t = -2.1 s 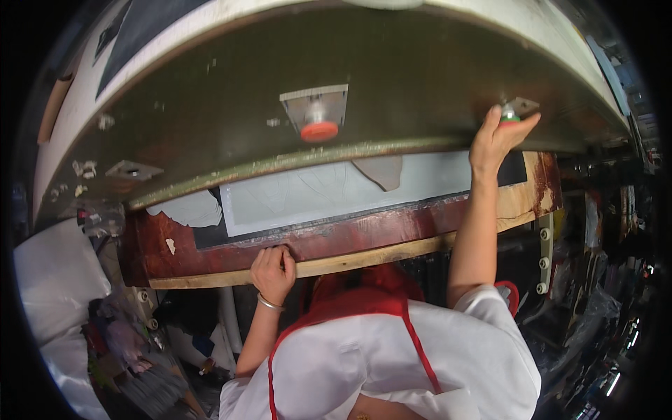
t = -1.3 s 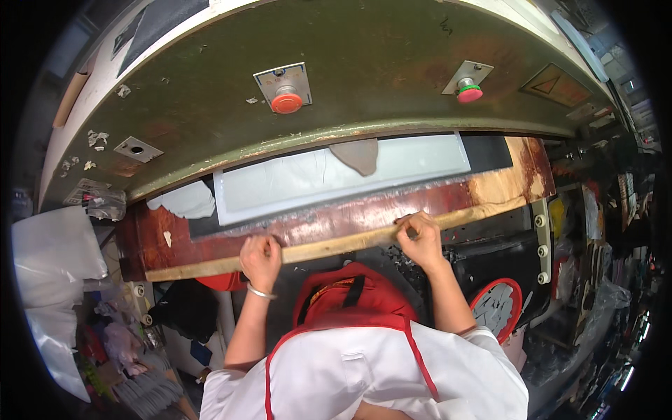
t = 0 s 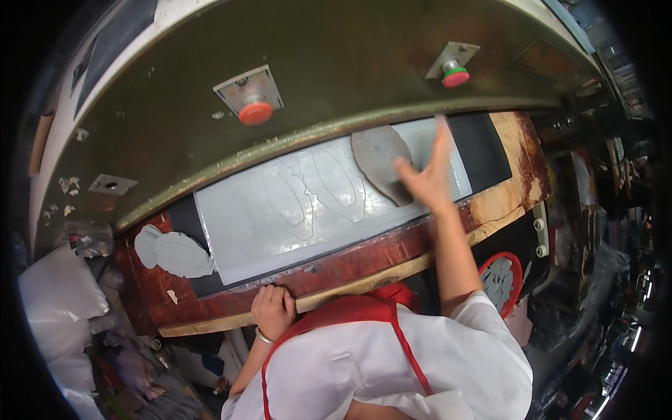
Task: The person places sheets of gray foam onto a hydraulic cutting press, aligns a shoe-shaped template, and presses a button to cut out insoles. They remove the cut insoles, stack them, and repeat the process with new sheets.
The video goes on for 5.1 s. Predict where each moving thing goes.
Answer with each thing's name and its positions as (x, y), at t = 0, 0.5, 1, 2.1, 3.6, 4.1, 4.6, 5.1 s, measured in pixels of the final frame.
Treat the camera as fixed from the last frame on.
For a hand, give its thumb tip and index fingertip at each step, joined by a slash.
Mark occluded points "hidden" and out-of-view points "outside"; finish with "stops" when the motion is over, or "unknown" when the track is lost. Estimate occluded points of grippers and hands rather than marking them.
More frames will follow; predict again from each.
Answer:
shoe-shaped cutting die: (380, 157) (380, 157) (380, 157) (422, 186) (395, 123) (393, 145) (441, 196) (504, 225)
gray foam sheet: (315, 194) (315, 194) (315, 194) (315, 194) (315, 194) (315, 194) (369, 218) (385, 252)
red-brown wooden sliding press tray: (346, 267) (330, 193) (334, 203) (358, 303) (387, 181) (432, 231) (465, 288) (465, 288)
left hand: (287, 294)/(284, 297) (247, 224)/(246, 228) (256, 237)/(255, 239) (305, 334)/(303, 332) (252, 224)/(249, 227) (268, 267)/(264, 262) (325, 271)/(319, 249) (355, 302)/(355, 281)
right hand: (402, 161)/(443, 121) (419, 83)/(475, 74) (387, 209)/(389, 206) (419, 229)/(448, 187) (354, 197)/(365, 181) (381, 196)/(403, 161) (432, 234)/(447, 204) (471, 265)/(490, 246)

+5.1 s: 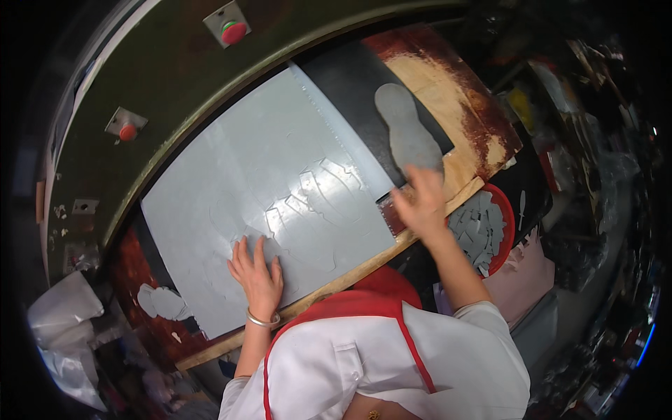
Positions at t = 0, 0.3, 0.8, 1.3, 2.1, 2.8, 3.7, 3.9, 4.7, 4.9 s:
gray foam sheet: (262, 199) (269, 183) (287, 183) (263, 195) (258, 182) (265, 192) (271, 188) (269, 190) (281, 180) (284, 176)
small bunch of gray insoles: hidden hidden (213, 117) (274, 193) (293, 217) (202, 179) (103, 175) (233, 273) (77, 233) (199, 288)
left hand: (274, 262)/(262, 239) (328, 230)/(333, 202) (184, 120)/(198, 118) (252, 218)/(269, 195) (302, 241)/(321, 224) (211, 189)/(222, 169) (101, 192)/(98, 176) (224, 269)/(235, 258) (80, 247)/(75, 236) (192, 288)/(194, 282)
right hand: (395, 195)/(405, 165) (347, 217)/(347, 176) (350, 217)/(350, 218) (335, 259)/(332, 240) (346, 241)/(336, 234) (326, 252)/(320, 238) (306, 260)/(300, 247) (279, 287)/(275, 273) (273, 285)/(267, 277) (251, 304)/(255, 299)

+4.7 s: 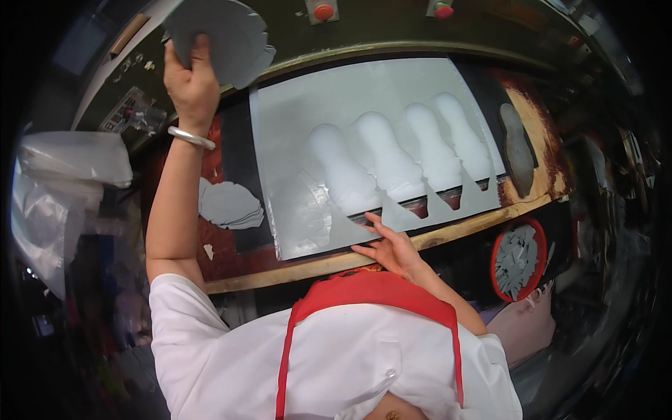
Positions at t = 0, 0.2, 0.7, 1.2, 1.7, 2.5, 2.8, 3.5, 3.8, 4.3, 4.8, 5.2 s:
gray foam sheet: (373, 152) (379, 149) (386, 149) (392, 142) (399, 137) (413, 129) stops
stack of gray insoles: (226, 204) (226, 204) (226, 204) (226, 204) (218, 205) (219, 201) (205, 193) (320, 116) (344, 145) (310, 157) (166, 314) (164, 337)
small bunch of gray insoles: (218, 38) (303, 190) (297, 182) (113, 144) (218, 199) hidden hidden hidden hidden hidden hidden hidden
left hand: (210, 52)/(207, 42) (288, 190)/(309, 177) (288, 193)/(292, 174) (104, 144)/(99, 143) (250, 222)/(238, 195) (246, 221)/(243, 192) (225, 196)/(212, 177) (302, 196)/(267, 139) (344, 200)/(307, 163) (311, 205)/(271, 189) (189, 323)/(171, 313) (185, 354)/(172, 350)
right hand: (376, 223)/(363, 217) (341, 237)/(334, 239) (340, 226)/(329, 215) (368, 242)/(357, 252) (373, 244)/(364, 257) (364, 263)/(358, 254) (360, 251)/(353, 240) (320, 171)/(339, 124) (363, 189)/(372, 146) (340, 160)/(314, 138) (184, 308)/(184, 294) (170, 328)/(168, 319)

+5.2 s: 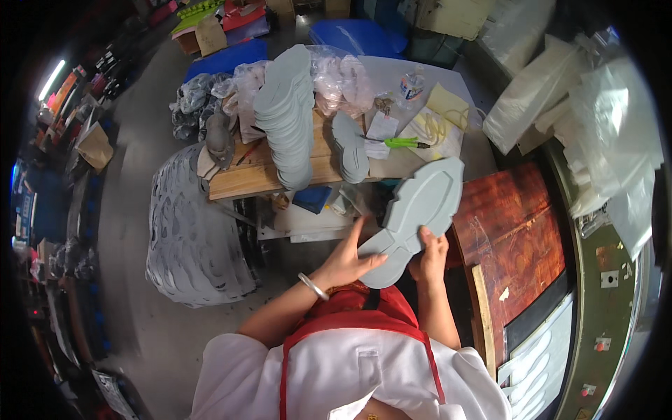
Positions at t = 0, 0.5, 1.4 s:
stack of gray insoles: (412, 218) (351, 153) (347, 146)
left hand: (386, 254)/(370, 212) (354, 187)/(345, 182) (352, 176)/(341, 175)
right hand: (423, 230)/(422, 215) (359, 152)/(357, 150) (384, 137)/(389, 134)

